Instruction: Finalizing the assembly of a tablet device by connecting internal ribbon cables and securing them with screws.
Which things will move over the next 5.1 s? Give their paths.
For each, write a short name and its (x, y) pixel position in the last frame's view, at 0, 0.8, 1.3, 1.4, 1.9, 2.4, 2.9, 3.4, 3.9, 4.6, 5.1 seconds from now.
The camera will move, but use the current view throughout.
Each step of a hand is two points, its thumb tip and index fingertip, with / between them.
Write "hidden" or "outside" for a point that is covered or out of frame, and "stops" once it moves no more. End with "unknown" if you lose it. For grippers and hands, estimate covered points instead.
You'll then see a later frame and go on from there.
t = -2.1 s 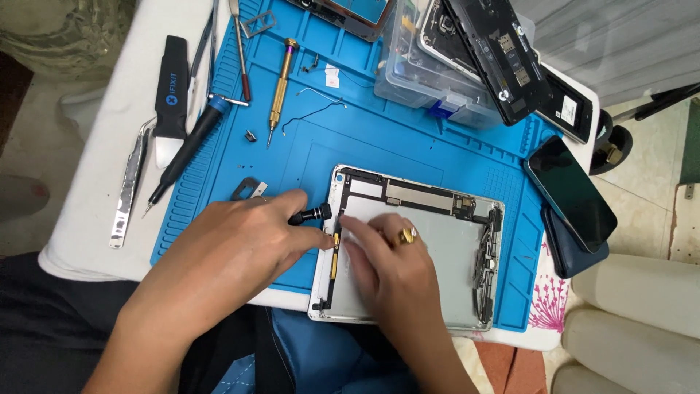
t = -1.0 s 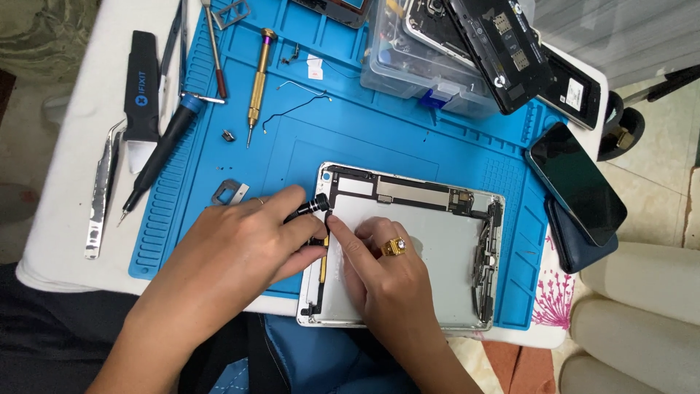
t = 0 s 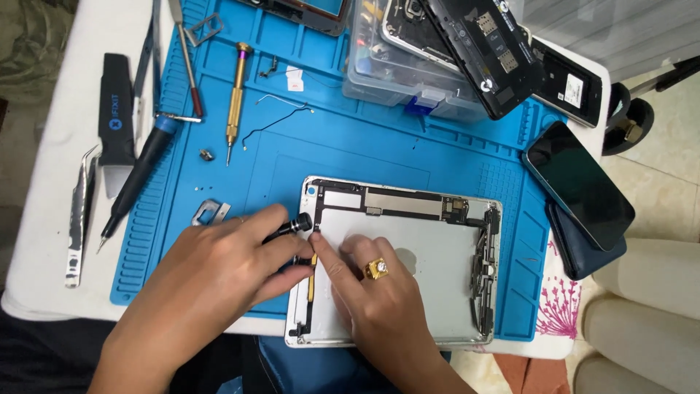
black precision screwdriver: (290, 228) (279, 238) (273, 244) (273, 243) (270, 244) (274, 245) (281, 236) (279, 241) (279, 244) (276, 245) (233, 221)
left hand: (301, 269)/(300, 251) (300, 274)/(303, 247) (296, 283)/(296, 255) (298, 281)/(298, 254) (301, 279)/(292, 260) (297, 281)/(298, 259) (301, 274)/(299, 256) (298, 277)/(299, 254) (300, 278)/(298, 256) (300, 275)/(297, 258) (280, 255)/(282, 233)

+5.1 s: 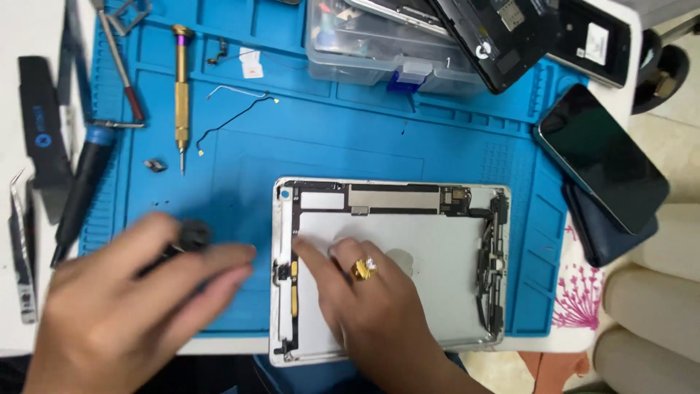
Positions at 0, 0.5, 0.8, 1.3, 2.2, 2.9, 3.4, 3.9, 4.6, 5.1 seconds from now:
black precision screwdriver: (182, 241) outside outside (99, 209) (256, 242) (250, 234) (162, 233) (138, 230) (98, 224) (24, 201)
small black cover bracket: (164, 233) (164, 233) (164, 233) (207, 247) (279, 271) stops
left hand: (245, 273)/(244, 248) (32, 234)/(70, 212) (35, 224)/(60, 206) (153, 261)/(160, 211) (281, 288)/(267, 262) (280, 284)/(257, 266) (203, 265)/(205, 253) (181, 258)/(184, 248) (155, 254)/(160, 239) (85, 233)/(108, 224)
right hand: (325, 263)/(300, 240) (332, 272)/(297, 236) (327, 273)/(300, 240) (316, 287)/(294, 260) (322, 269)/(303, 252) (308, 278)/(290, 265) (287, 277)/(282, 253) (283, 283)/(280, 258) (297, 297)/(280, 279) (325, 295)/(322, 274)

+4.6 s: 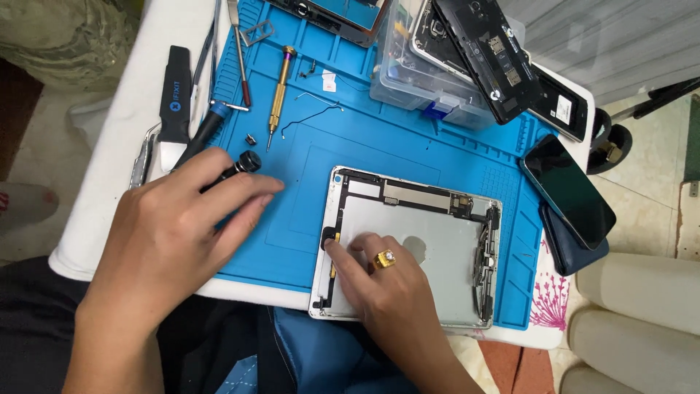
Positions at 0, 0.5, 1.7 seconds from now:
black precision screwdriver: (236, 167) (194, 143) (214, 119)
left hand: (265, 197)/(273, 186) (220, 174)/(238, 170) (244, 143)/(240, 140)
right hand: (339, 262)/(331, 243) (363, 260)/(365, 242) (423, 236)/(428, 213)

